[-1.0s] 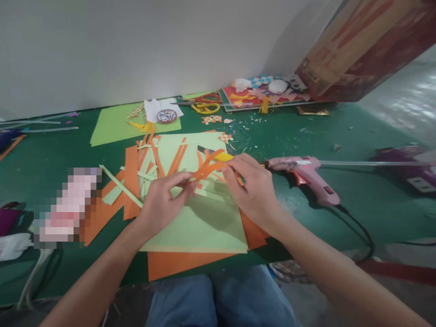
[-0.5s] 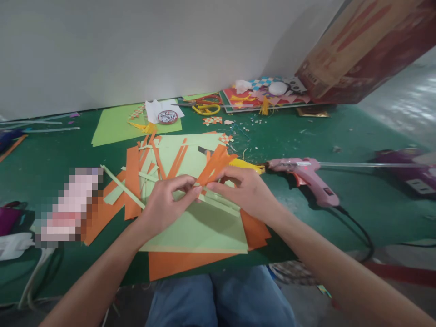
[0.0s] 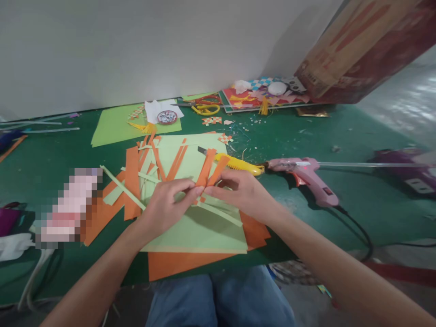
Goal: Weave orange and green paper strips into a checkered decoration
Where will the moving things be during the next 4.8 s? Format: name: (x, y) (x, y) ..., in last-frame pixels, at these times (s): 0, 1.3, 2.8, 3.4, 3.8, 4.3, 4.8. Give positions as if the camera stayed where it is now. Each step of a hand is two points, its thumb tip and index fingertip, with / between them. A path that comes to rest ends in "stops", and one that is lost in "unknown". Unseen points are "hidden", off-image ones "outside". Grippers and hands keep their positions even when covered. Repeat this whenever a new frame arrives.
left hand: (200, 187)/(189, 203) (202, 191)/(194, 205) (203, 196)/(191, 208) (203, 188)/(188, 207) (204, 193)/(190, 208) (206, 195)/(188, 209) (202, 190)/(181, 205)
right hand: (203, 189)/(206, 193) (203, 187)/(206, 193) (205, 188)/(214, 197) (206, 185)/(218, 194) (205, 185)/(221, 196) (206, 183)/(219, 194) (205, 185)/(215, 195)

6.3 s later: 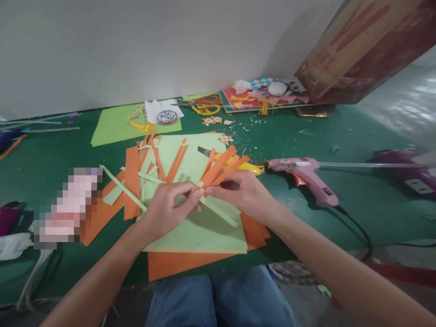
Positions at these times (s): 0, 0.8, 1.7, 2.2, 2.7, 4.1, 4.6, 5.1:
woven orange and green paper strips: (206, 186) (206, 184) (206, 183) (206, 185) (205, 183) (197, 198) (195, 196) (193, 181)
left hand: (203, 191)/(198, 211) (202, 192)/(195, 211) (198, 187)/(196, 209) (201, 191)/(195, 209) (198, 188)/(194, 206) (198, 202)/(177, 208) (198, 197)/(178, 208) (196, 182)/(173, 197)
right hand: (204, 189)/(203, 193) (207, 186)/(206, 191) (206, 187)/(203, 190) (202, 195)/(200, 196) (201, 191)/(205, 199) (212, 175)/(220, 185) (225, 159)/(228, 171) (202, 190)/(207, 196)

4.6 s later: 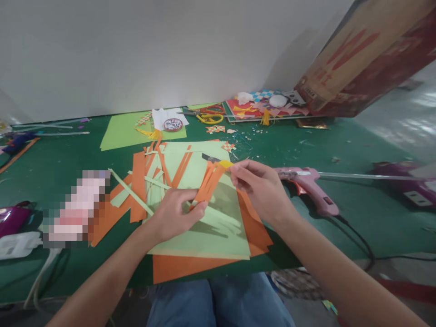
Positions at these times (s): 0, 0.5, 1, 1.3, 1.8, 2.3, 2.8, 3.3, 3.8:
woven orange and green paper strips: (202, 200) (200, 186) (202, 181) (209, 185) (200, 197) (202, 189) (211, 172) (223, 159) (223, 158)
left hand: (204, 201)/(185, 211) (203, 187)/(181, 201) (202, 186)/(192, 200) (196, 186)/(203, 188) (193, 185)/(205, 187) (207, 190)/(202, 193) (207, 190)/(200, 199) (144, 170)/(135, 151) (108, 181)/(70, 161)
right hand: (230, 166)/(234, 177) (208, 195)/(212, 200) (212, 188)/(216, 196) (215, 181)/(209, 189) (209, 191)/(216, 200) (212, 184)/(220, 195) (225, 171)/(230, 182) (238, 160)/(239, 172) (238, 160)/(241, 172)

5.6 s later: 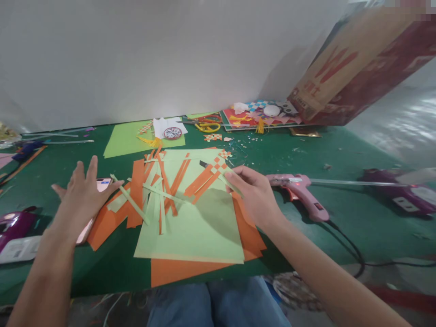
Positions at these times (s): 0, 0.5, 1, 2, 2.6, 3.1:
woven orange and green paper strips: (214, 170) (197, 196) (192, 194) (190, 191) (190, 190) (186, 188)
left hand: (121, 173)/(94, 156) (204, 189)/(206, 176) (198, 189)/(199, 186) (196, 186)/(197, 177) (196, 187)/(197, 176) (191, 183)/(191, 171)
right hand: (227, 173)/(230, 184) (207, 193)/(207, 199) (221, 179)/(216, 179) (212, 183)/(214, 188) (212, 187)/(217, 187) (211, 185)/(228, 192)

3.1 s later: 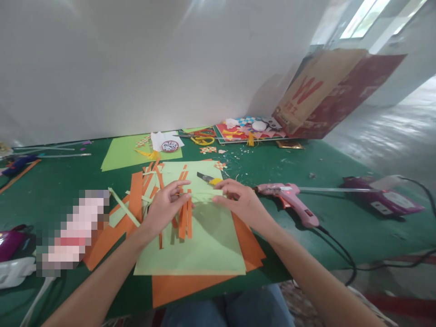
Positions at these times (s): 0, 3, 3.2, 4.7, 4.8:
woven orange and green paper strips: (187, 200) (192, 210) stops
pink hot glue gun: (287, 196) hidden hidden (233, 187) (233, 187)
left hand: (191, 194)/(191, 182) (196, 198)/(194, 209) stops

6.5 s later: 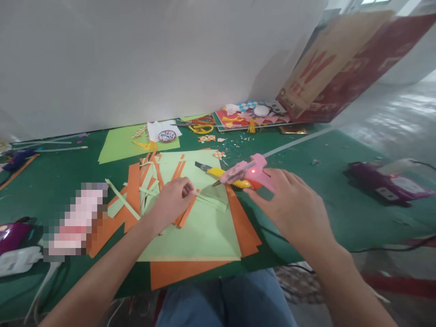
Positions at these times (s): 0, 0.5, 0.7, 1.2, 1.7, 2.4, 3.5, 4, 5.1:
pink hot glue gun: (253, 173) (285, 179) (288, 181) (274, 182) (273, 182) (272, 180) (225, 180) stops
left hand: (192, 192)/(192, 194) (198, 192)/(193, 193) (199, 192)/(193, 193) (191, 192)/(199, 180) (189, 192)/(188, 184) (187, 195)/(194, 194) (188, 193)/(187, 199) stops
right hand: (250, 186)/(260, 177) (280, 191)/(289, 187) (282, 191)/(290, 191) (268, 194)/(277, 190) (268, 193)/(277, 189) (266, 193)/(275, 188) (226, 193)/(231, 188) stops

